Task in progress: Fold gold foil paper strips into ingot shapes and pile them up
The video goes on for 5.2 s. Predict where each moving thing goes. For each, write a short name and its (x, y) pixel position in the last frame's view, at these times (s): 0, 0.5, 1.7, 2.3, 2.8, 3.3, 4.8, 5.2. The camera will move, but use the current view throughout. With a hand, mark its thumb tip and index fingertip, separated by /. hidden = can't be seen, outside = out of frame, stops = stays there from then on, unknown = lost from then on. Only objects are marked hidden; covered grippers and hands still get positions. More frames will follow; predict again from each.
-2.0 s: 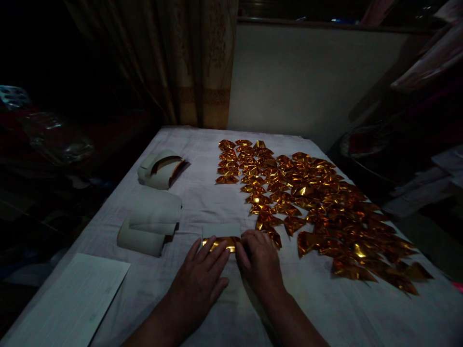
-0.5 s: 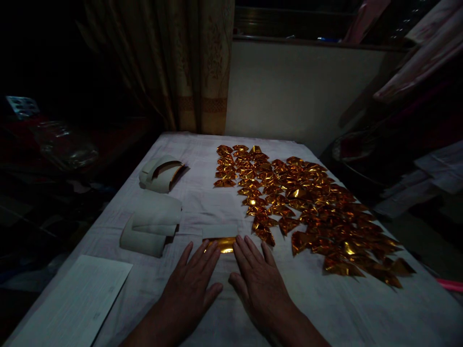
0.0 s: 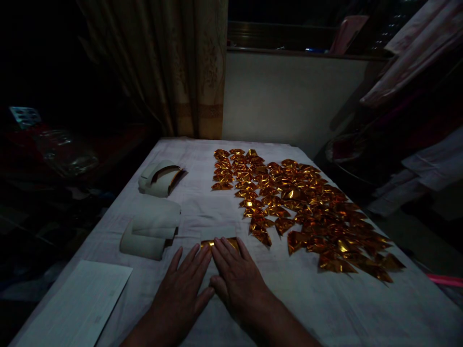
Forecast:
left hand: (212, 285)/(213, 254) (210, 289)/(213, 257) (206, 252)/(211, 247) (205, 255)/(208, 254) (206, 252)/(207, 256) (206, 249)/(205, 254) stops
right hand: (210, 279)/(209, 249) (227, 276)/(228, 246) (220, 255)/(213, 244) (215, 253)/(211, 252) (216, 254)/(215, 258) (217, 250)/(218, 254) (221, 250)/(222, 252) (223, 250)/(224, 252)

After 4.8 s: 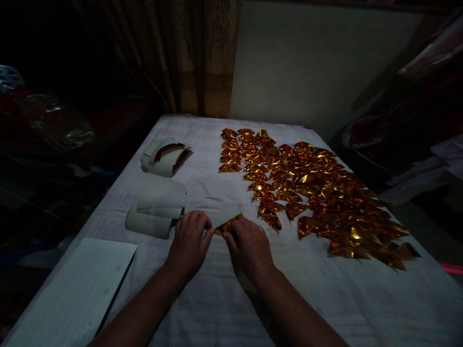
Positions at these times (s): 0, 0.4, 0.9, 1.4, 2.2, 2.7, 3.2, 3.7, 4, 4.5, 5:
left hand: (211, 229)/(210, 231) (210, 229)/(210, 231) (211, 227)/(210, 229) (217, 234)/(222, 231) (222, 236)/(224, 228) (222, 243)/(230, 238) (219, 245)/(230, 238) (218, 245)/(233, 236) (221, 245)/(234, 237) (216, 246)/(231, 239) (218, 248)/(230, 239)
right hand: (227, 231)/(229, 233) (229, 231)/(231, 234) (230, 232)/(232, 233) (247, 234)/(239, 220) (240, 236)/(232, 227) (233, 241)/(228, 237) (235, 232)/(237, 237) (235, 230)/(238, 234) (236, 228)/(237, 234) (236, 228)/(238, 231) (235, 235)/(229, 233)

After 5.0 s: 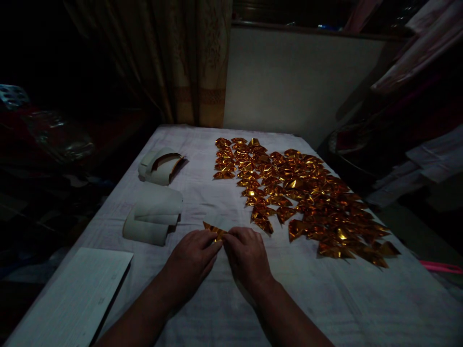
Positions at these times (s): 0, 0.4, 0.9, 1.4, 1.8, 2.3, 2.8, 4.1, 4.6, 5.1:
left hand: (214, 253)/(224, 244) (205, 239)/(213, 228) (208, 235)/(213, 227) (211, 245)/(215, 233) (214, 241)/(214, 234) (212, 242)/(214, 236) (214, 242)/(209, 247) (208, 237)/(203, 242) (207, 237)/(203, 242) (227, 256)/(229, 231)
right hand: (229, 240)/(224, 238) (228, 245)/(222, 238) (223, 247)/(222, 237) (222, 247)/(223, 237) (221, 246)/(223, 237) (225, 241)/(225, 240) (232, 239)/(230, 238) (235, 231)/(232, 232) (220, 255)/(221, 230) (228, 254)/(228, 229)

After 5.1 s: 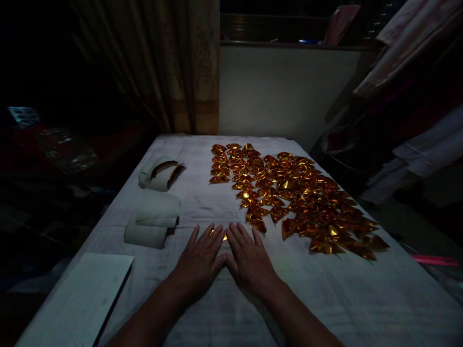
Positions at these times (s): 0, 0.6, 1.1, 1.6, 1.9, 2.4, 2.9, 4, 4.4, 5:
left hand: (223, 256)/(225, 232) (205, 277)/(209, 245) (206, 277)/(209, 247) (214, 242)/(215, 233) (216, 240)/(218, 240) (213, 247)/(221, 246) (214, 244)/(220, 245) (222, 248)/(220, 252) stops
right hand: (225, 254)/(224, 230) (222, 254)/(225, 230) (217, 257)/(217, 233) (226, 257)/(226, 234) (241, 251)/(231, 232) (238, 246)/(229, 238) (229, 247)/(226, 250) (228, 243)/(226, 245) (225, 245)/(226, 244) (225, 240)/(227, 239)

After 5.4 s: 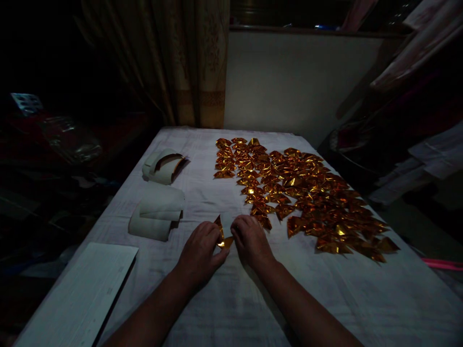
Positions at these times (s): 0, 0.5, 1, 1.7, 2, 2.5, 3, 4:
left hand: (224, 246)/(222, 246) (209, 246)/(219, 246) (208, 243)/(220, 245) (221, 255)/(221, 257) (222, 256)/(228, 249) (223, 257)/(232, 245) (221, 256)/(231, 247) (207, 247)/(211, 245)
right hand: (234, 230)/(231, 230) (238, 222)/(228, 216) (238, 231)/(227, 226) (230, 244)/(226, 242) (233, 243)/(229, 241) (231, 236)/(230, 238) (230, 236)/(231, 236) (228, 248)/(224, 238)

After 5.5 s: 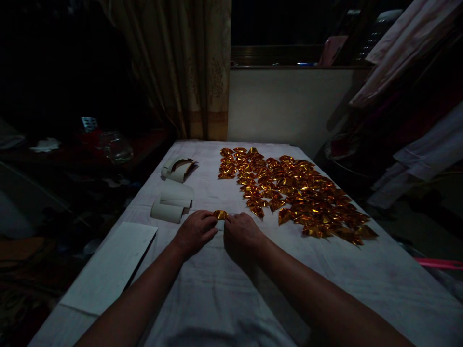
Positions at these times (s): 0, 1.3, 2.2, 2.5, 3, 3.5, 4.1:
left hand: (214, 228)/(218, 223) (212, 219)/(213, 221) (212, 215)/(208, 220) (211, 215)/(209, 218) (209, 215)/(209, 218) (221, 230)/(225, 212) (210, 221)/(210, 220)
right hand: (228, 228)/(227, 228) (230, 220)/(228, 220) (231, 214)/(230, 217) (229, 215)/(225, 211) (223, 231)/(223, 213) stops

